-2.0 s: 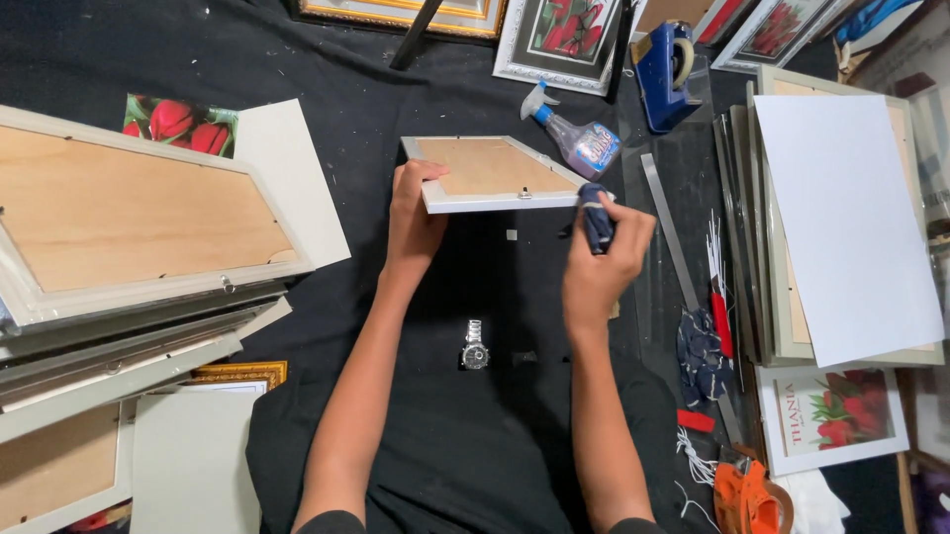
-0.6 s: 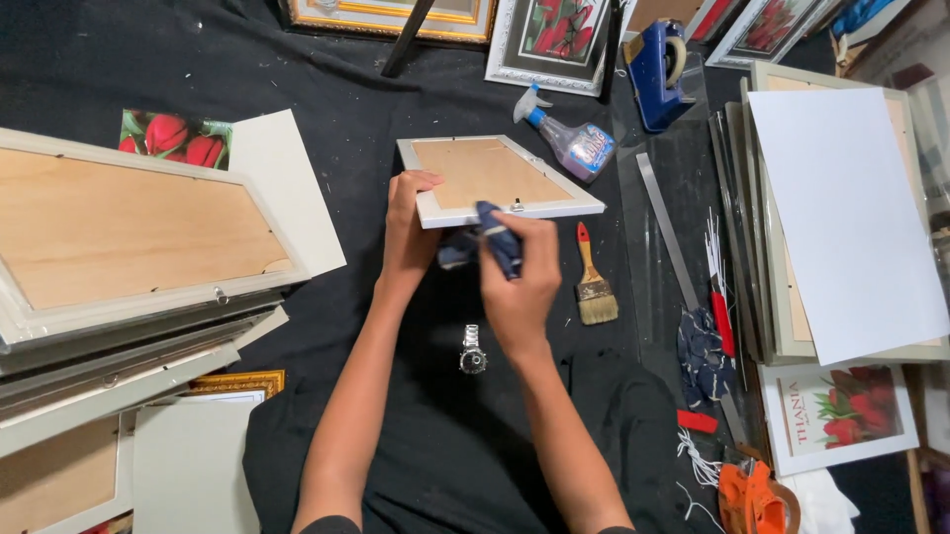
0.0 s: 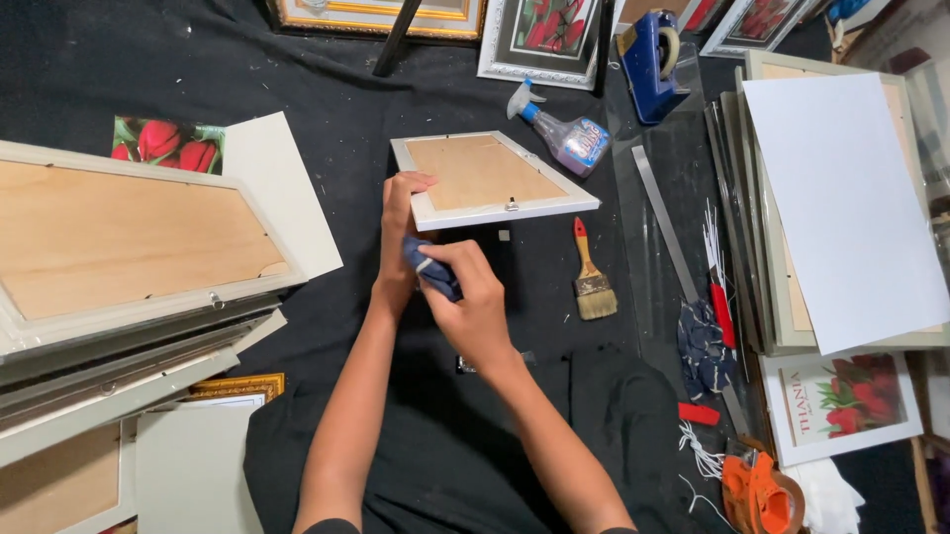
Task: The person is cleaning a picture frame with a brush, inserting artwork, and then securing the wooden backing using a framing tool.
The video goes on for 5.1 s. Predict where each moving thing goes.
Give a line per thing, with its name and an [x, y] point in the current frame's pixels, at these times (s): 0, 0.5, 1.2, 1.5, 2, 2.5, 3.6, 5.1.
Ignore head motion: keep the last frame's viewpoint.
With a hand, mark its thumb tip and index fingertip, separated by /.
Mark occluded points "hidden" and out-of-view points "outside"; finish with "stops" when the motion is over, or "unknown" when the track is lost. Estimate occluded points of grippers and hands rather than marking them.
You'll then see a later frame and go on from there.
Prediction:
white picture frame with wooden backing: [478, 174] [477, 175] [476, 176] [478, 177] [478, 179] [478, 178] [467, 205] [465, 218]
small dark blue cloth: [430, 267] [600, 222] [575, 232] [483, 242] [582, 228] [464, 257] [527, 305] [514, 279]
left hand: [460, 213]/[426, 203] [440, 201]/[424, 196] [439, 200]/[422, 197] [444, 203]/[429, 200] [445, 202]/[426, 201] [442, 204]/[426, 199] [421, 225]/[410, 223] [377, 209]/[362, 193]
right hand: [420, 274]/[421, 252] [589, 219]/[603, 205] [565, 234]/[586, 214] [474, 252]/[485, 226] [568, 231]/[589, 214] [463, 265]/[474, 239] [515, 274]/[524, 267] [528, 234]/[515, 255]

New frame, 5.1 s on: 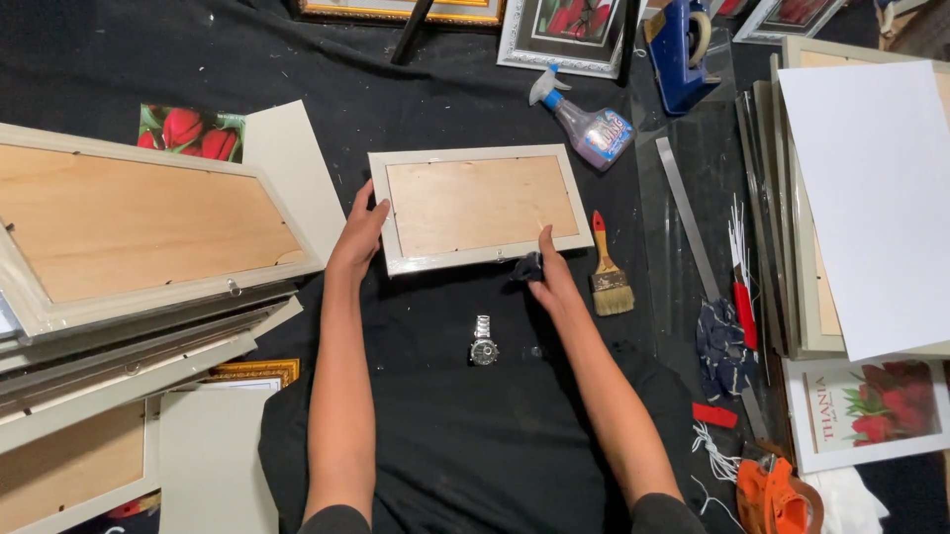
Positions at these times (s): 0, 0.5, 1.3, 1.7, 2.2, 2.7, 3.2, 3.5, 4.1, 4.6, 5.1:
small dark blue cloth: [527, 270] [543, 283] [608, 271] [641, 265] stops
paintbrush with red-tipped handle: [607, 270] [607, 270] [607, 270] [602, 262] [628, 223] [547, 228] [513, 244] [617, 216] [574, 222] [499, 245] [607, 216]
left hand: [390, 196]/[376, 179] [402, 218]/[389, 206] [417, 233]/[388, 206] [425, 258]/[392, 240] [426, 270]/[392, 251] stops
right hand: [543, 224]/[529, 246] [546, 251]/[540, 260] [640, 245]/[638, 242] [594, 257]/[612, 245] [627, 213]/[634, 210] [534, 224]/[536, 227] [503, 241]/[502, 242] [614, 210]/[615, 206] [570, 215]/[567, 213] [486, 257]/[480, 250] [598, 219]/[597, 214]

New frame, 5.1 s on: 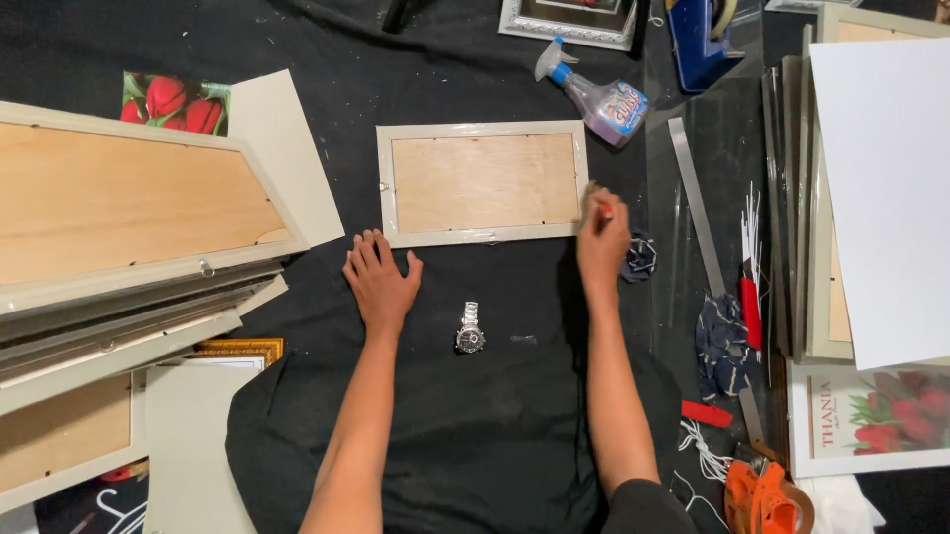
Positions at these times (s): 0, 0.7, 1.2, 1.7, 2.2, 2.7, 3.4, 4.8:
paintbrush with red-tipped handle: [598, 203] [565, 209] [586, 204] [442, 250] [482, 227] [516, 151] [380, 149] [576, 124]
right hand: [593, 205]/[593, 200] [560, 203]/[558, 200] [594, 191]/[595, 189] [439, 251]/[434, 245] [480, 243]/[475, 222] [517, 175]/[506, 146] [371, 154]/[375, 163] [573, 118]/[574, 111]

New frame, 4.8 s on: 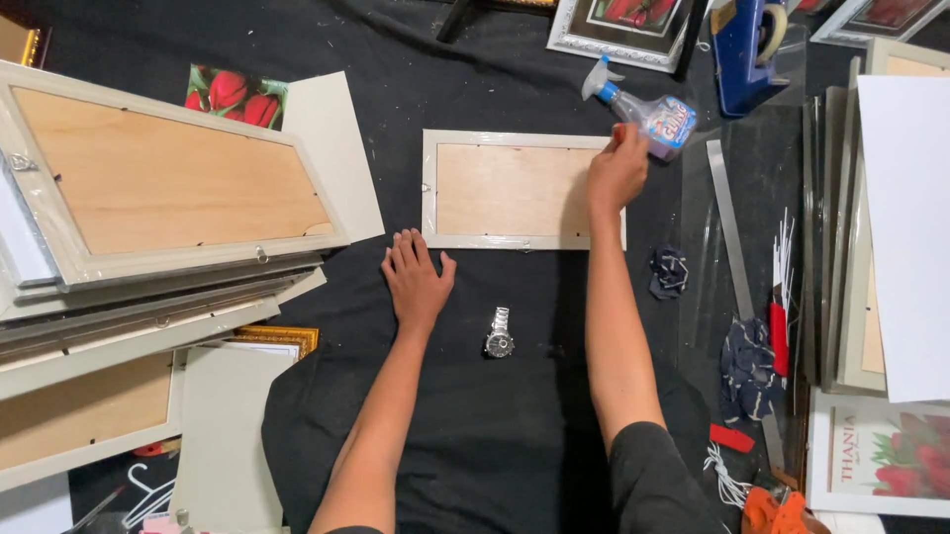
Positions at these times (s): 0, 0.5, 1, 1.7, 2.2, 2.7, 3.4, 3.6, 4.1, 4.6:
paintbrush with red-tipped handle: [620, 142] [628, 153] [629, 191] [626, 197] [633, 141] [531, 149] [435, 159] [436, 158] [629, 199] [548, 233]
right hand: [617, 136]/[619, 130] [617, 148]/[618, 153] [621, 193]/[617, 193] [611, 201]/[615, 197] [630, 143]/[627, 138] [530, 160]/[530, 149] [436, 154]/[431, 148] [434, 169]/[428, 165] [628, 203]/[623, 194] [542, 224]/[543, 227]

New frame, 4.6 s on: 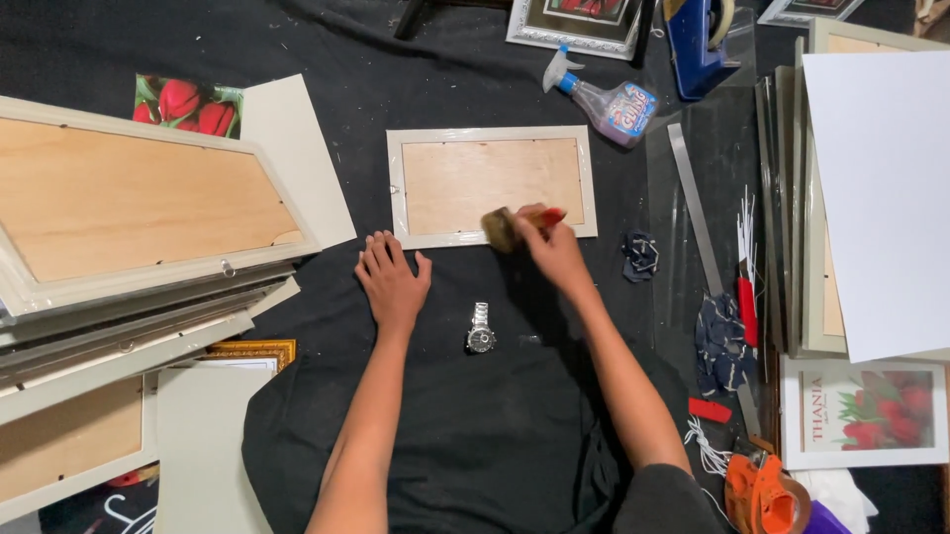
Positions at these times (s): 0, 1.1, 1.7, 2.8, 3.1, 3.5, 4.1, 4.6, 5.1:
paintbrush with red-tipped handle: [520, 225] [600, 214] [531, 202] [565, 125] [399, 150] [596, 137] [599, 152] [596, 162] [600, 181]
right hand: [512, 218]/[514, 220] [596, 219]/[595, 210] [536, 196]/[535, 202] [560, 128]/[558, 124] [394, 163]/[391, 157] [593, 131]/[604, 127] [595, 143]/[600, 150] [595, 154]/[593, 160] [600, 177]/[603, 183]

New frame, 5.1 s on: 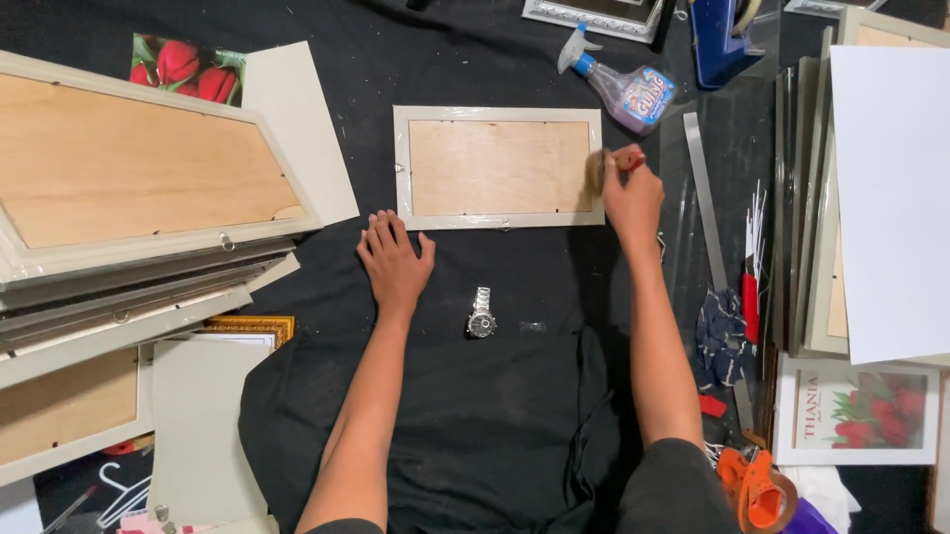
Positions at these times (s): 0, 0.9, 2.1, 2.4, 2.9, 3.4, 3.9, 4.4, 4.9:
paintbrush with red-tipped handle: [613, 168] [592, 200] [480, 212] [441, 195] [430, 144] [426, 159] [420, 169] [412, 171] [462, 117]
right hand: [613, 164]/[615, 170] [597, 199]/[597, 195] [474, 211]/[483, 213] [434, 188]/[444, 189] [421, 140]/[419, 131] [420, 156]/[415, 152] [417, 160]/[416, 166] [402, 167]/[399, 170] [464, 109]/[462, 107]

